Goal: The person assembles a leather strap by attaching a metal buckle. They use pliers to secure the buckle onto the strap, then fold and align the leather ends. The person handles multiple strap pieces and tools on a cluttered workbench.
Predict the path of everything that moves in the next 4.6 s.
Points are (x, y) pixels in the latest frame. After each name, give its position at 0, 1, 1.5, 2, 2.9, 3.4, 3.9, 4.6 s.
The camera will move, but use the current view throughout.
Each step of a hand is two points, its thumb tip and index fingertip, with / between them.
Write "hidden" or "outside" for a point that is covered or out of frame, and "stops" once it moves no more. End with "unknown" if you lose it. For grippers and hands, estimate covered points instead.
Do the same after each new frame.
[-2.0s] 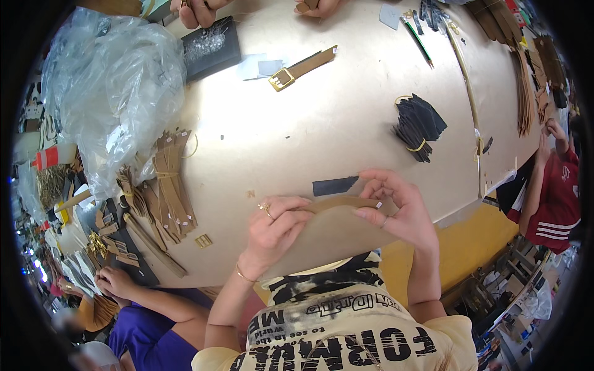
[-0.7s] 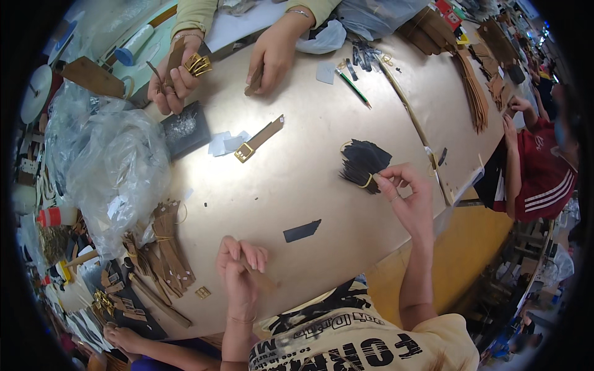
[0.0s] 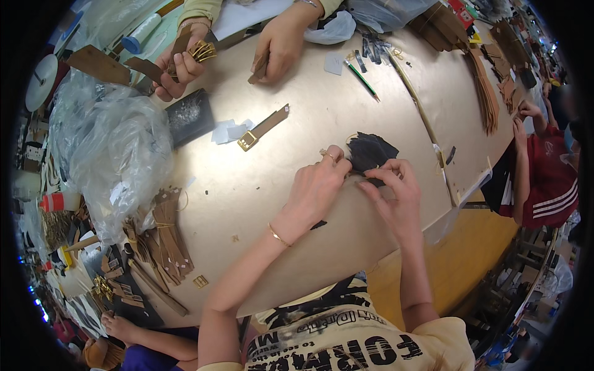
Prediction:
brown leather strap: (273, 245) (275, 238) (239, 248) (277, 235) (282, 206) (282, 205) (283, 204) (287, 200)
black reinforcement strip: hidden (290, 186) (288, 198) stops
left hand: (343, 177)/(341, 171) (290, 224)/(290, 218) (190, 222)/(204, 213) (250, 233)/(262, 223) (262, 216)/(260, 210) (263, 215)/(261, 210) (263, 215)/(260, 208) (269, 223)/(271, 209)
right hand: (367, 185)/(372, 173) (289, 191)/(288, 187) (279, 224)/(274, 204) (297, 241)/(292, 232) (285, 206)/(287, 184) (285, 203)/(292, 182) (286, 200)/(295, 181) (304, 194)/(316, 165)

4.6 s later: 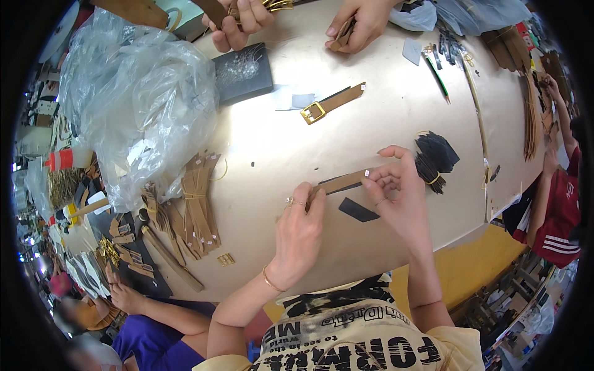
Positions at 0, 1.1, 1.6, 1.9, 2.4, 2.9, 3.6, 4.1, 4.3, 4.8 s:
brown leather strap: (338, 184) (339, 185) (328, 198) (351, 144) outside outside outside stops
black reinforcement strip: (342, 187) (336, 179) (325, 188) (330, 127) (316, 62) (299, 4) (271, 66) stops
left hand: (315, 206)/(320, 191) (313, 204)/(319, 194) (305, 204)/(304, 184) (294, 177)/(287, 158) (342, 143)/(345, 133) (346, 152)/(349, 142) (351, 157)/(355, 145) (352, 160)/(358, 149) stops
right hand: (362, 182)/(379, 154) (366, 184)/(365, 170) (342, 193)/(343, 170) (350, 132)/(353, 122) (324, 16)/(327, 15) (331, 9)/(335, 4) (350, 32)/(340, 29) stops

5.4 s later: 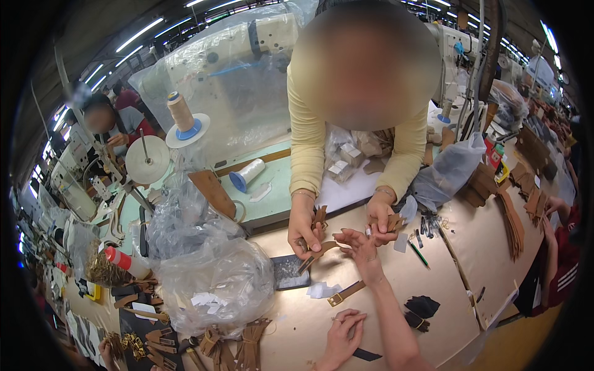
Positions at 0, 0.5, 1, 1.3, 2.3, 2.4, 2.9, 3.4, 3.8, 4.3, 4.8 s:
right hand: (369, 240)/(344, 229) (349, 241)/(341, 233) (352, 277)/(361, 270) (352, 242)/(370, 217) (341, 243)/(349, 220) (349, 236)/(359, 217) (407, 229)/(397, 230) (403, 229)/(395, 228) stops

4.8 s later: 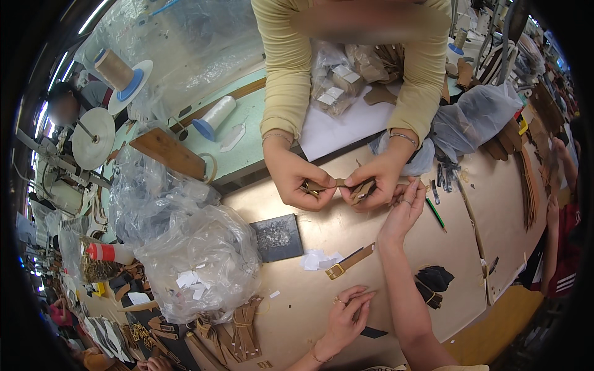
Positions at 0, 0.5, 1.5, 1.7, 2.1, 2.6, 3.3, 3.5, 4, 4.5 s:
brown strap with gold buckle: (350, 262) (350, 262) (350, 262) (350, 262) (350, 262) (350, 262) (350, 262) (351, 259) (353, 311) (341, 330)
right hand: (416, 182)/(406, 177) (417, 182)/(407, 177) (417, 182)/(407, 178) (417, 181)/(406, 178) (417, 181)/(407, 179) (416, 180)/(406, 179) (373, 228)/(376, 204) (359, 261)/(365, 245) (362, 313)/(367, 298) (350, 343)/(356, 326)

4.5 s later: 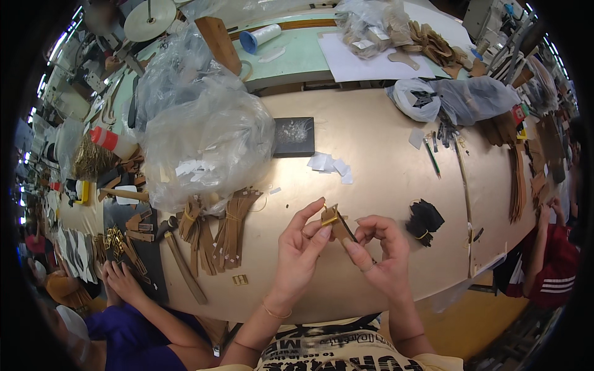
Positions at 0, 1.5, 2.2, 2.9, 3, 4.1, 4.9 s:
brown strap with gold buckle: (341, 227) (361, 196) (338, 195) stops
left hand: (326, 229)/(321, 201) (355, 213)/(349, 187) (328, 208)/(319, 195) (328, 214)/(323, 202) (328, 214)/(323, 202) (332, 211)/(329, 200) (330, 209)/(326, 195)
right hand: (347, 244)/(358, 223) (371, 200)/(367, 189) (343, 198)/(345, 187) (346, 202)/(348, 189) (346, 202)/(348, 189) (347, 200)/(349, 188) (357, 197)/(355, 182)

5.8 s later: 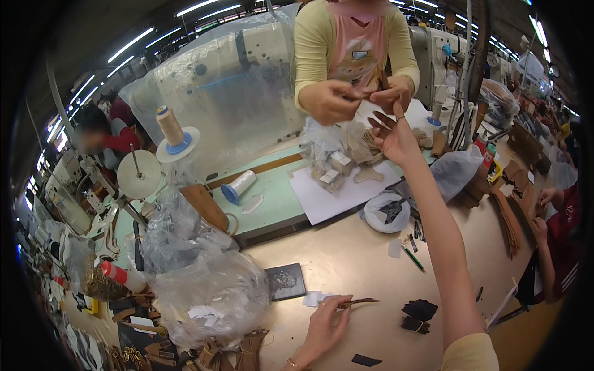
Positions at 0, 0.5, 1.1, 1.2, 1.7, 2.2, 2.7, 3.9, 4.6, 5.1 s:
brown leather strap: (368, 92) (368, 92) (339, 254) (347, 256) (354, 261) (349, 259) (347, 259) (345, 256) (344, 256) (351, 258)
brown strap with gold buckle: (355, 302) (350, 273) stops
left hand: (348, 309)/(349, 297) (340, 283)/(338, 270) (326, 296)/(328, 286) (324, 289)/(329, 280) (344, 266)/(350, 262) (344, 269)/(347, 266) (344, 272)/(345, 269) (344, 275)/(344, 270) (343, 275)/(344, 272) (352, 277)/(352, 273)
right hand: (397, 101)/(374, 113) (349, 218)/(350, 203) (346, 258)/(350, 238) (349, 261)/(354, 242) (360, 269)/(366, 259) (357, 277)/(364, 271) (356, 281)/(362, 276) (355, 283)/(361, 278) (354, 284)/(361, 278) (358, 275)/(357, 268)

